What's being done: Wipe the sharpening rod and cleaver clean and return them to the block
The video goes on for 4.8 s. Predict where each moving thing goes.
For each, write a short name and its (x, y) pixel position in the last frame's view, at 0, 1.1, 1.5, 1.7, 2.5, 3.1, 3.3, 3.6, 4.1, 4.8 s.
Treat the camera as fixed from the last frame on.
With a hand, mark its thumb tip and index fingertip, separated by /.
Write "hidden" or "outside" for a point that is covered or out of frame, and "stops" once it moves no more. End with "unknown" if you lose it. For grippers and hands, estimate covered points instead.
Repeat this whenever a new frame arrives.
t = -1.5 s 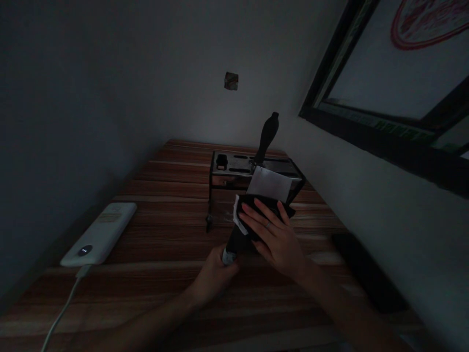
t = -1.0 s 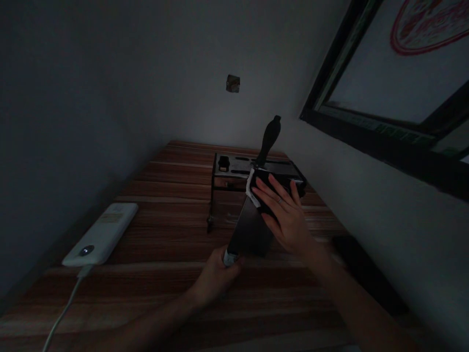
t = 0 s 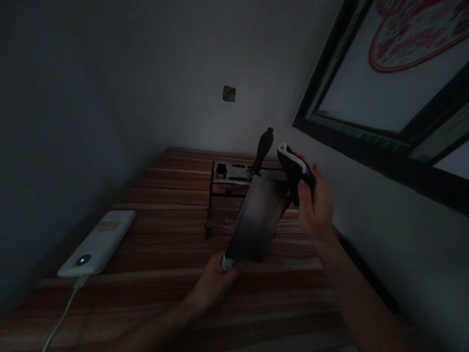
steel cleaver: hidden (252, 216) (249, 214) (249, 218) (286, 231) (284, 226) (265, 218) (260, 219) (251, 223) (257, 221)
black cloth with white edge: (295, 172) (272, 264) (249, 271) (245, 273) hidden hidden hidden (245, 288) (247, 290) (325, 238)
right hand: (300, 183)/(298, 160) (286, 251)/(283, 243) (256, 251)/(253, 240) (249, 253)/(245, 242) (235, 282)/(235, 266) (236, 275)/(232, 265) (235, 277)/(233, 260) (253, 275)/(254, 249) (244, 267)/(247, 257) (330, 242)/(342, 238)

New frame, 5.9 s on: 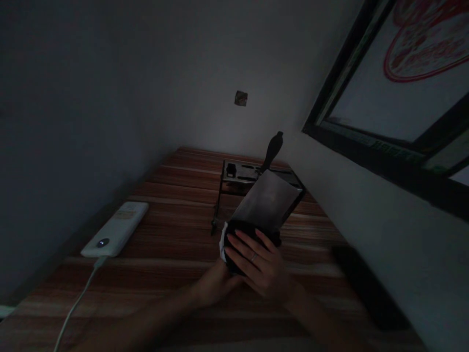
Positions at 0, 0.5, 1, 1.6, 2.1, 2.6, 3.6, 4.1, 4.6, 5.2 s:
steel cleaver: (260, 213) (254, 213) (254, 212) (258, 205) (245, 223) (248, 220) (253, 212) (254, 212) (256, 205) (242, 222)
black cloth with white edge: (248, 245) (239, 246) (237, 245) (248, 223) (264, 195) (270, 186) (237, 246) (236, 246) (241, 231) (260, 195)
left hand: (245, 277)/(250, 258) (238, 275)/(241, 249) (241, 272)/(248, 254) (246, 266)/(249, 261) (248, 265)/(250, 262) (248, 266)/(248, 266) (238, 273)/(244, 257) (239, 270)/(244, 252) (241, 269)/(247, 263) (249, 263)/(247, 263)
right hand: (240, 269)/(226, 251) (231, 272)/(219, 256) (226, 271)/(213, 249) (234, 244)/(224, 223) (249, 213)/(244, 192) (257, 200)/(260, 173) (225, 276)/(213, 252) (225, 272)/(216, 248) (226, 256)/(221, 232) (248, 213)/(242, 191)

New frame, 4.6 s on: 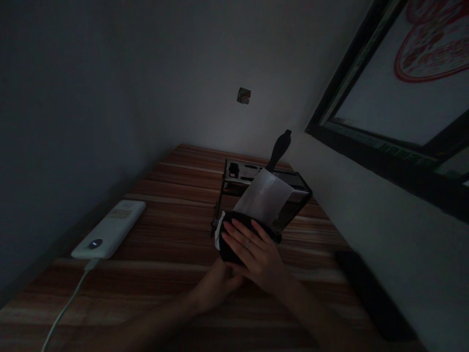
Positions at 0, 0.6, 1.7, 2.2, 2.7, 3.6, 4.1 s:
steel cleaver: (259, 206) (244, 225) (261, 204) (258, 208) (255, 212) (243, 228) (249, 219)
black cloth with white edge: (243, 235) (265, 197) (249, 227) (236, 252) (236, 251) (260, 205) (276, 184)
left hand: (243, 275)/(248, 268) (252, 269)/(249, 269) (246, 271)/(247, 269) unknown
right hand: (227, 262)/(222, 236) (252, 216)/(246, 192) (238, 251)/(227, 226) (227, 280)/(215, 256) (227, 280)/(215, 254) (251, 225)/(240, 205) (265, 199)/(258, 180)

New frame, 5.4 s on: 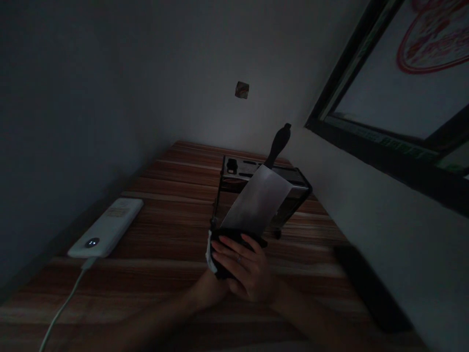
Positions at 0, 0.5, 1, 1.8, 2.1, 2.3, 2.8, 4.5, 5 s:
steel cleaver: (254, 209) (253, 209) (253, 209) (244, 222) (247, 216) (247, 216) (242, 226) (253, 209) (253, 211)
black cloth with white edge: (234, 250) (234, 250) (236, 245) (266, 194) (274, 179) (274, 179) (262, 196) (236, 246) (256, 209)
right hand: (226, 283)/(214, 256) (227, 283)/(214, 256) (230, 272)/(216, 248) (256, 211)/(246, 193) (263, 196)/(254, 177) (263, 196)/(254, 177) (252, 217)/(242, 197) (230, 275)/(216, 250) (248, 229)/(236, 209)

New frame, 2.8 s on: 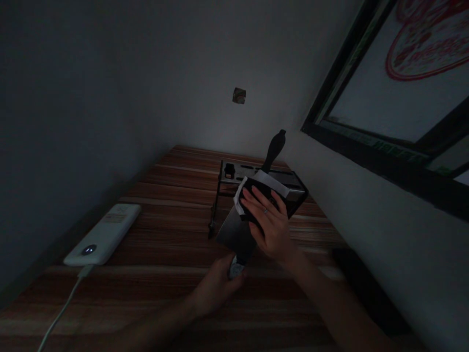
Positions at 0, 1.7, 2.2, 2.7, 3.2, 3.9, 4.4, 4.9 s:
steel cleaver: (240, 230) (252, 213) (251, 215) (248, 220) (248, 219) (255, 209) (250, 214) (252, 212)
black cloth with white edge: (259, 200) (235, 250) (254, 213) (274, 184) (275, 183) (237, 246) (234, 254) (236, 250)
left hand: (246, 269)/(247, 268) (241, 278)/(245, 263) (246, 270)/(247, 268) (249, 271)/(249, 270) (248, 271)/(249, 267) (242, 276)/(246, 270) (239, 282)/(243, 260) (242, 277)/(245, 260)
right hand: (250, 221)/(240, 201) (229, 281)/(215, 255) (246, 234)/(234, 214) (264, 203)/(256, 183) (264, 199)/(257, 179) (232, 272)/(219, 249) (229, 290)/(214, 260) (232, 280)/(218, 255)

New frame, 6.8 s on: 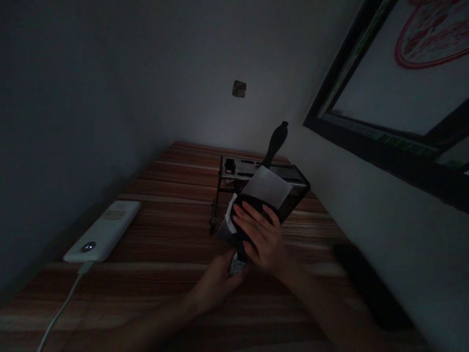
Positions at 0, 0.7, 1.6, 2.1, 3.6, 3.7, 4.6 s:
steel cleaver: (254, 206) hidden (252, 213) (250, 216) hidden (254, 210) (241, 225)
black cloth with white edge: (252, 217) (234, 254) (257, 211) (281, 181) (234, 251) (234, 249) (261, 193)
right hand: (244, 239)/(232, 218) (228, 291)/(214, 260) (248, 233)/(238, 212) (272, 194)/(263, 176) (222, 281)/(211, 255) (223, 278)/(210, 254) (249, 212)/(240, 192)

